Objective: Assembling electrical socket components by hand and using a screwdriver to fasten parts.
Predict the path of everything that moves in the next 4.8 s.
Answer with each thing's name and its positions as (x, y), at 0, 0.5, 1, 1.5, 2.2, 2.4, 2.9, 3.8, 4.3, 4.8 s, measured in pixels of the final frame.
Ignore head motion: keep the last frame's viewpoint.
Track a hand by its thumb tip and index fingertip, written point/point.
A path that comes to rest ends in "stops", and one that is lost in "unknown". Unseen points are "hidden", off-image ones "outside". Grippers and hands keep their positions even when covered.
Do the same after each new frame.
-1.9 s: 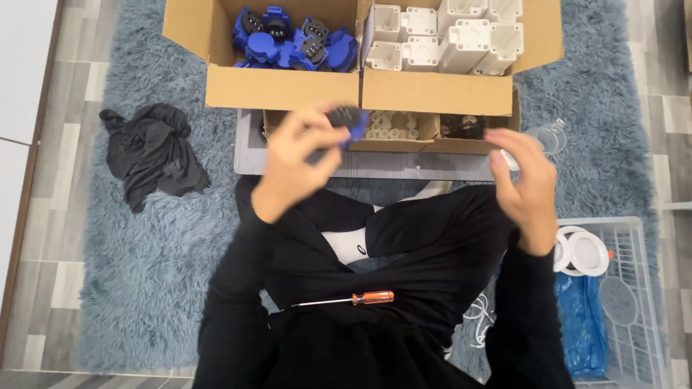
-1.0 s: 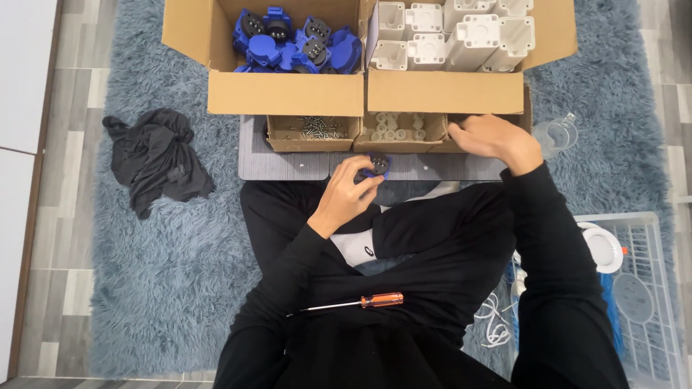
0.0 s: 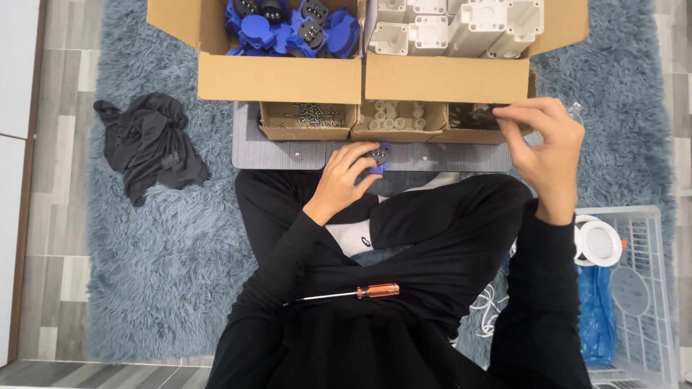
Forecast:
black rubber gasket: (490, 111) (411, 166) (398, 175) (394, 188) (381, 161) (378, 160) (378, 159) (378, 159) (377, 159) (373, 168)
left hand: (379, 175)/(373, 167) (398, 183)/(391, 159) (385, 180)/(392, 176) (388, 185)/(395, 181) (370, 165)/(374, 166) (366, 163)/(370, 163) (370, 162)/(373, 162) (368, 165)/(369, 166) (365, 172)/(366, 169) (378, 189)/(360, 158)
right hand: (501, 123)/(500, 111) (432, 166)/(430, 163) (414, 177)/(413, 171) (399, 185)/(395, 180) (393, 166)/(391, 163) (391, 163)/(388, 160) (391, 163)/(387, 159) (390, 164)/(387, 163) (391, 174)/(388, 170) (388, 182)/(385, 178)

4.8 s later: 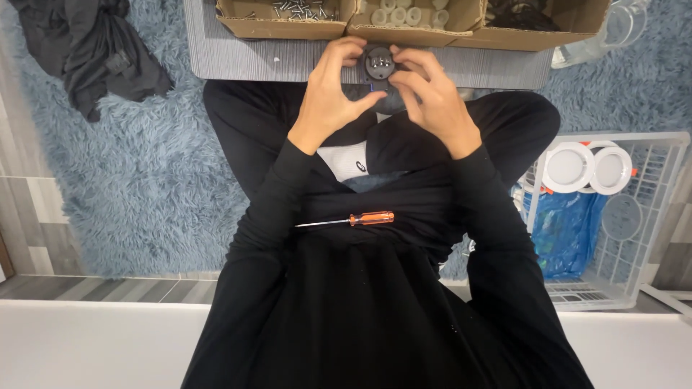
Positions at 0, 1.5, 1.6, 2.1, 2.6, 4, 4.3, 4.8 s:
blue and black socket insert: (378, 67) (382, 87) (384, 91) (382, 104) (370, 99) (340, 97) (369, 112) (394, 138)
white plastic socket housing: outside outside outside outside outside (560, 6) (416, 121) (421, 133)
left hand: (382, 96)/(362, 49) (381, 111)/(357, 67) (386, 110)/(368, 72) (365, 101)/(364, 93) (369, 115)/(365, 57) (356, 116)/(342, 55) (378, 133)/(362, 87) (393, 154)/(404, 111)
right hand: (396, 87)/(393, 81) (400, 77)/(402, 70) (401, 75)/(405, 71) (401, 95)/(399, 89) (393, 91)/(390, 82) (469, 44)/outside (383, 140)/(405, 79) (380, 147)/(393, 100)

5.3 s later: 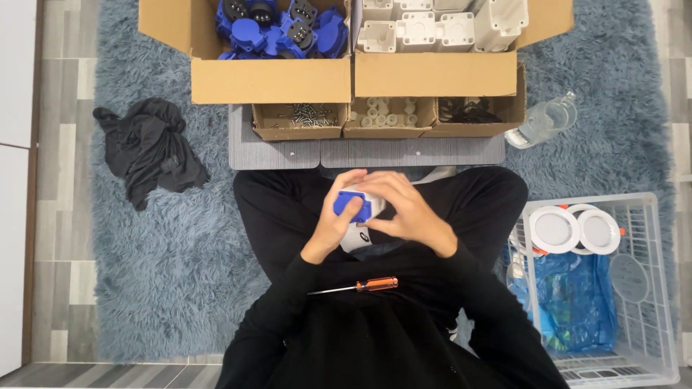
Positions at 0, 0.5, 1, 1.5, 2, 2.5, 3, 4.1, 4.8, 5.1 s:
blue and black socket insert: (351, 206) (331, 204) (330, 205) (329, 198) (341, 199) (350, 202) (360, 214) (396, 260) (358, 228) (377, 239)
white plastic socket housing: (370, 202) (353, 202) (350, 204) (347, 192) (352, 187) (359, 191) (364, 195) (396, 237) (363, 209) (373, 214)
small white threaded plug: hidden hidden hidden (392, 145) (370, 190) (375, 195) (381, 197) hidden (385, 209) hidden
left hand: (362, 197)/(363, 170) (335, 194)/(343, 174) (330, 191)/(344, 184) (339, 198)/(337, 177) (356, 203)/(347, 175) (365, 207)/(358, 180) (379, 223)/(365, 192) (412, 268)/(402, 233) (375, 234)/(365, 202) (394, 240)/(383, 210)
right hand: (358, 220)/(357, 188) (369, 120)/(379, 127) (374, 105)/(391, 113) (384, 152)/(382, 137) (375, 195)/(370, 184) (379, 204)/(378, 196) (378, 202)/(380, 192) (468, 201)/(420, 227) (383, 215)/(384, 207) (396, 201)/(384, 207)

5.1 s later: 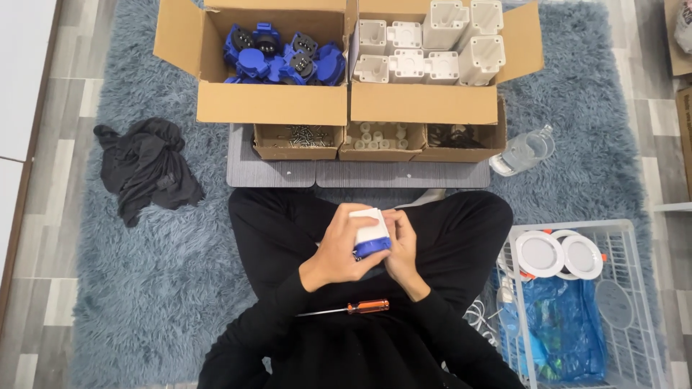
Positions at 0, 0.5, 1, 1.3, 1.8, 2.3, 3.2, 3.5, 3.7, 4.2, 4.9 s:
blue and black socket insert: (372, 247) (357, 222) (362, 177) (363, 173) (365, 169) stops
white plastic socket housing: (369, 225) (360, 208) (362, 187) (363, 183) (364, 179) stops
orange-handled screwdriver: (353, 308) (353, 308) (360, 303) (377, 283) (422, 153) (352, 123) (389, 121) (393, 120) (401, 120) (408, 129) (410, 109)
small metal screw: hidden hidden hidden hidden hidden hidden (309, 124) (307, 123) (307, 124) (316, 144) (369, 152)
left hand: (389, 252)/(377, 222) (373, 230)/(363, 202) (374, 196)/(361, 164) (377, 191)/(361, 157) (376, 185)/(367, 157) (372, 189)/(355, 159) (313, 129)/(311, 124) (309, 127)/(308, 124) (307, 130)/(308, 124) (313, 146)/(321, 142) (377, 187)/(369, 162)
right hand: (390, 217)/(378, 223) (379, 234)/(375, 252) (382, 309)/(375, 298) (397, 286)/(393, 275) (460, 159)/(482, 144) (365, 130)/(376, 117) (431, 121)/(437, 111) (438, 120)/(443, 109) (450, 119)/(454, 106) (439, 127)/(465, 105) (431, 99)/(444, 76)

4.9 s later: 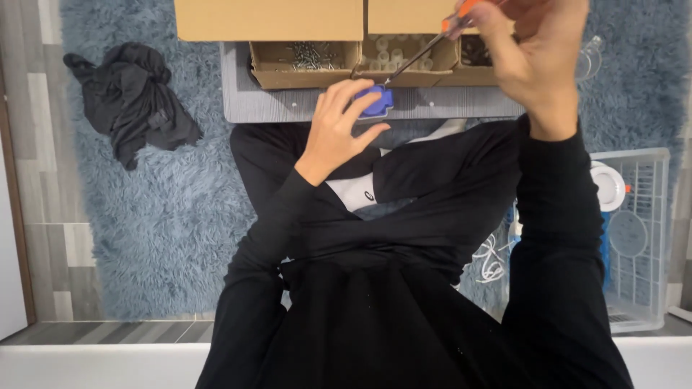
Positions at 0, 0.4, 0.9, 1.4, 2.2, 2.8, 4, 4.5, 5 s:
orange-handled screwdriver: (451, 25) (425, 35) (423, 34) (410, 44) (400, 48) (400, 52) (405, 40) (405, 49) (408, 36)
right hand: (472, 6)/outside (443, 28)/outside (390, 27)/outside (411, 51)/outside (415, 46)/outside (436, 52)/outside (386, 28)/outside (442, 44)/outside (369, 30)/outside

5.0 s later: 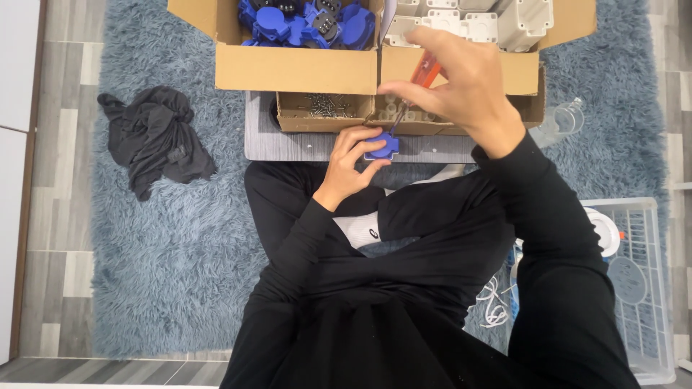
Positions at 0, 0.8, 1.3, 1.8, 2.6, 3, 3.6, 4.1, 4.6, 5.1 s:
orange-handled screwdriver: (413, 89) (413, 90) (409, 99) (411, 94) (412, 98) (408, 99) (414, 104) (411, 98) (417, 111) (349, 109)
right hand: (380, 83)/(411, 36) (384, 81)/(407, 45) (412, 96)/(397, 43) (407, 94)/(396, 38) (386, 76)/(408, 29) (404, 98)/(398, 48) (439, 105)/(404, 43) (384, 78)/(408, 38) (422, 95)/(437, 60) (358, 127)/(355, 112)

